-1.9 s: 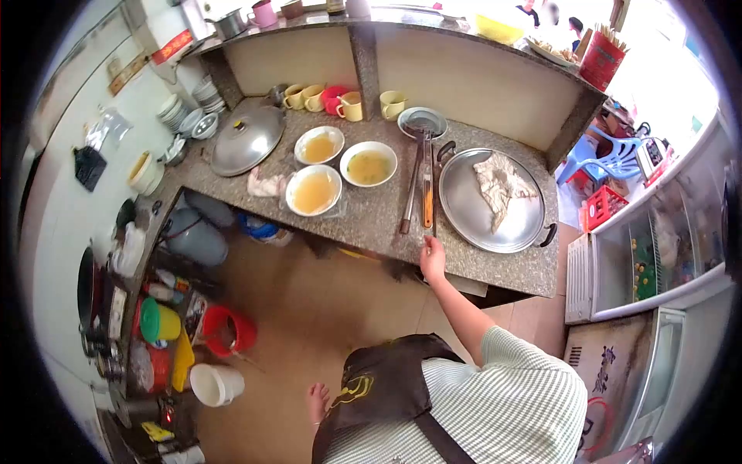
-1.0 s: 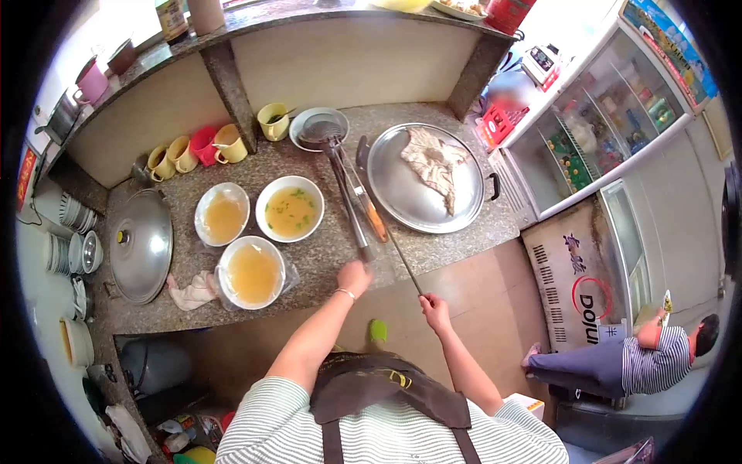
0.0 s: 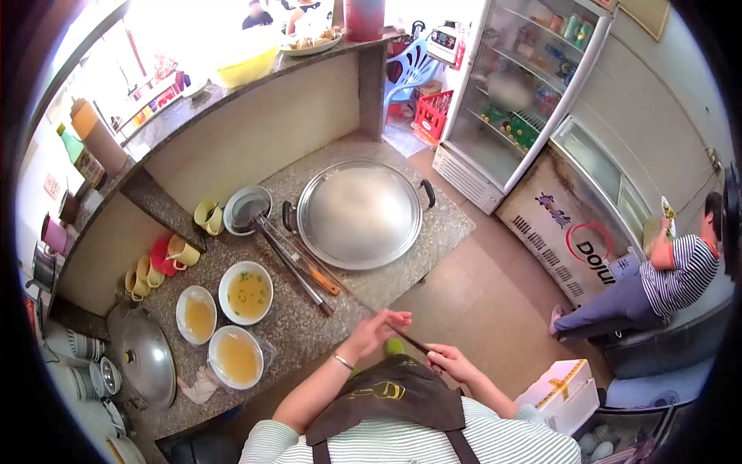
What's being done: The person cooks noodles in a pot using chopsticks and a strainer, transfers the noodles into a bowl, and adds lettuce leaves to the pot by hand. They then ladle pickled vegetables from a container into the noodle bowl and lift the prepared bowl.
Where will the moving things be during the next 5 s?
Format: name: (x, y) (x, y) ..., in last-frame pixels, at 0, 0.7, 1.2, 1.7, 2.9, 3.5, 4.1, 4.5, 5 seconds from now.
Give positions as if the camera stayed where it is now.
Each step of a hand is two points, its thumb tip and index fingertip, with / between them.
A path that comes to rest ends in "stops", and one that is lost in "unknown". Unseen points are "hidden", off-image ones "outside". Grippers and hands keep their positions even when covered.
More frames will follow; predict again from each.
long dark chopsticks: (383, 319) (460, 165) (397, 149) (267, 215) (382, 233) (410, 222) (402, 209) (388, 183) (427, 200)
large round metal pot lid: (359, 215) (360, 214) (279, 231) (142, 361) (144, 355) stops
stained beige cloth: hidden (360, 194) (268, 216) (127, 359) stops
mesh strainer with orange handle: (285, 246) (285, 246) (285, 246) (285, 246) (285, 246) (283, 241) (281, 253) (348, 222) (353, 239)
left hand: (390, 314)/(402, 316) (367, 200)/(360, 185) (277, 214)/(265, 203) (126, 356)/(119, 356) (183, 336)/(170, 329) (327, 269)/(299, 261) (324, 300)/(303, 293) (358, 264)/(341, 248) (356, 264)/(354, 262)
right hand: (433, 353)/(423, 349) (523, 207)/(513, 201) (473, 177)/(463, 181) (342, 244)/(326, 242) (399, 222)/(392, 226) (419, 215)/(419, 220) (411, 203)/(408, 207) (391, 184)/(390, 184) (441, 192)/(435, 197)

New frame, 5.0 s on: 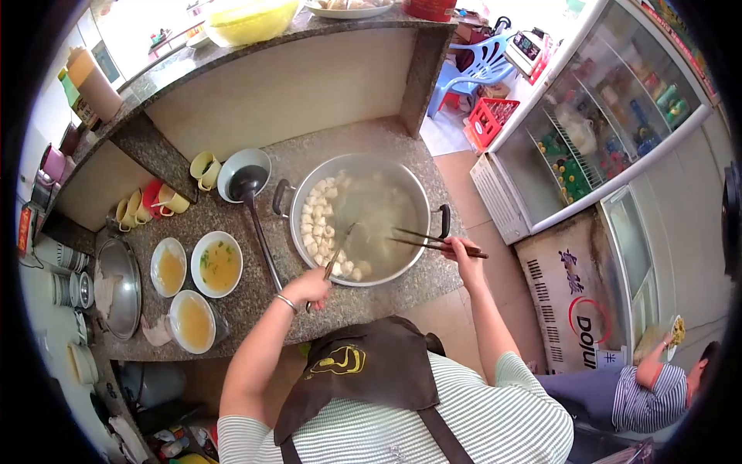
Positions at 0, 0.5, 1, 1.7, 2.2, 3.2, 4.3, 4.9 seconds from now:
long dark chopsticks: (435, 241) (438, 225) (432, 249) (419, 252) (425, 246) (420, 256) (433, 252) (425, 275)
mesh strainer with orange handle: (339, 249) (333, 258) (333, 268) (323, 271) (325, 272) (312, 268) (327, 274) (349, 261)
left hand: (328, 285)/(328, 279) (322, 296)/(324, 291) (315, 300)/(318, 299) (308, 306)/(304, 299) (298, 300)/(306, 299) (285, 293)/(291, 294) (298, 301)/(307, 298) (354, 316)/(355, 303)
right hand: (454, 239)/(445, 240) (450, 226)/(448, 226) (456, 245)/(450, 246) (447, 247)/(437, 249) (461, 238)/(453, 241) (448, 246)/(443, 247) (464, 246)/(457, 248) (453, 274)/(444, 275)

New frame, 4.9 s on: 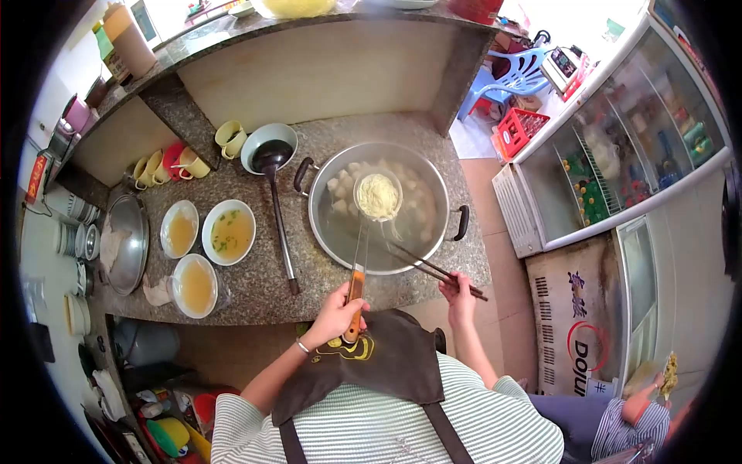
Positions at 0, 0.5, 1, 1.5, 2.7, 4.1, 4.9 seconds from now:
long dark chopsticks: (436, 271) (437, 223) (439, 216) (455, 205) (317, 210) (271, 218) (382, 206)
mesh strainer with orange handle: (363, 246) (350, 249) (343, 255) (335, 255) (214, 284) (185, 291) (238, 239)
left hand: (360, 301)/(363, 289) (352, 300)/(356, 291) (344, 303)/(350, 292) (327, 317)/(331, 307) (239, 358)/(225, 331) (208, 357)/(190, 333) (244, 347)/(228, 320)
right hand: (464, 275)/(455, 274) (485, 262)/(476, 256) (501, 249)/(489, 244) (521, 243)/(509, 235) (400, 199)/(391, 201) (315, 193)/(310, 203) (389, 206)/(391, 206)

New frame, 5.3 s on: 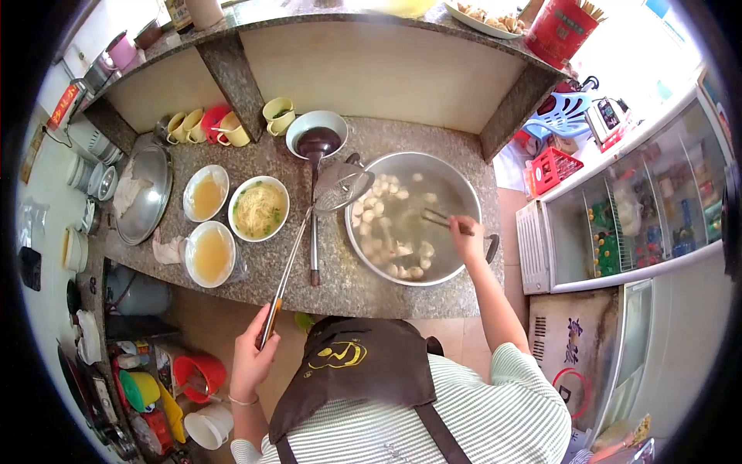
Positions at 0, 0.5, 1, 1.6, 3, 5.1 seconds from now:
long dark chopsticks: (445, 222) (454, 209) (460, 256) (495, 247) (512, 229) hidden
mesh strainer with orange handle: (304, 229) (326, 231) (374, 236) (376, 246) (376, 255) hidden
left hand: (276, 339)/(268, 307) (296, 324)/(292, 293) (353, 269)/(357, 250) (339, 271)/(349, 262) (349, 302)/(356, 287) unknown
right hand: (451, 219)/(452, 221) (454, 211)/(455, 209) (483, 262)/(474, 263) (533, 254)/(521, 255) (562, 266)/(549, 260) unknown

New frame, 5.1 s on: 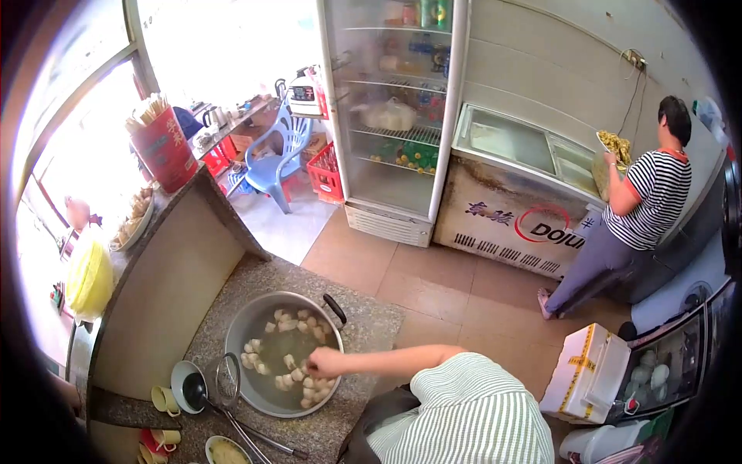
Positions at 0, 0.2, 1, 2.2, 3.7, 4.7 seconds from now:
long dark chopsticks: hidden hidden (298, 343) (299, 350) (281, 352) (292, 347)
mesh strainer with orange handle: hidden (238, 418) (240, 439) (256, 414) (282, 414) (271, 405)

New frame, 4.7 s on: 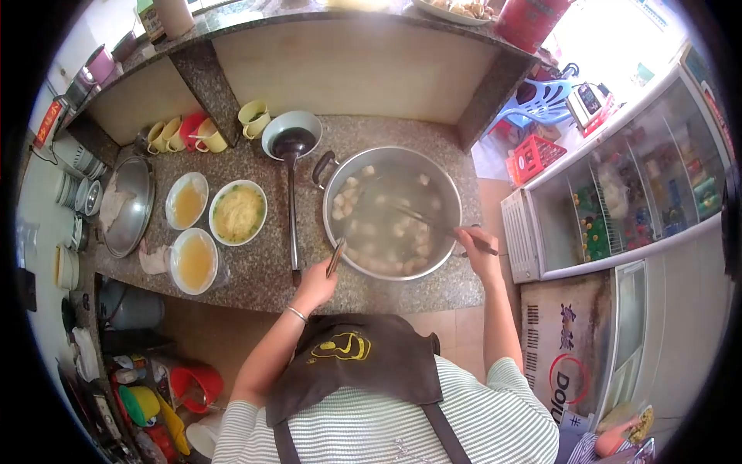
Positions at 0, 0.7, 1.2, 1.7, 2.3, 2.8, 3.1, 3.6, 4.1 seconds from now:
long dark chopsticks: (445, 229) (433, 224) (428, 243) (429, 247) (456, 223) (335, 166) (329, 227) (409, 160) (413, 262)
mesh strainer with orange handle: (351, 232) (352, 238) (353, 249) (347, 254) (333, 252) (220, 254) (216, 262) (248, 202) (285, 187)
left hand: (333, 274)/(335, 264) (334, 285)/(335, 272) (330, 290)/(334, 276) (324, 295)/(329, 285) (295, 304)/(306, 297) (235, 342)/(221, 322) (236, 353)/(220, 333) (261, 293)/(245, 275) (287, 250)/(276, 239)
right hand: (462, 235)/(459, 231) (455, 231)/(452, 227) (449, 244)/(446, 241) (447, 247)/(445, 244) (514, 241)/(503, 241) (414, 221)/(398, 215) (330, 238)/(322, 240) (483, 218)/(466, 210) (484, 296)/(468, 289)

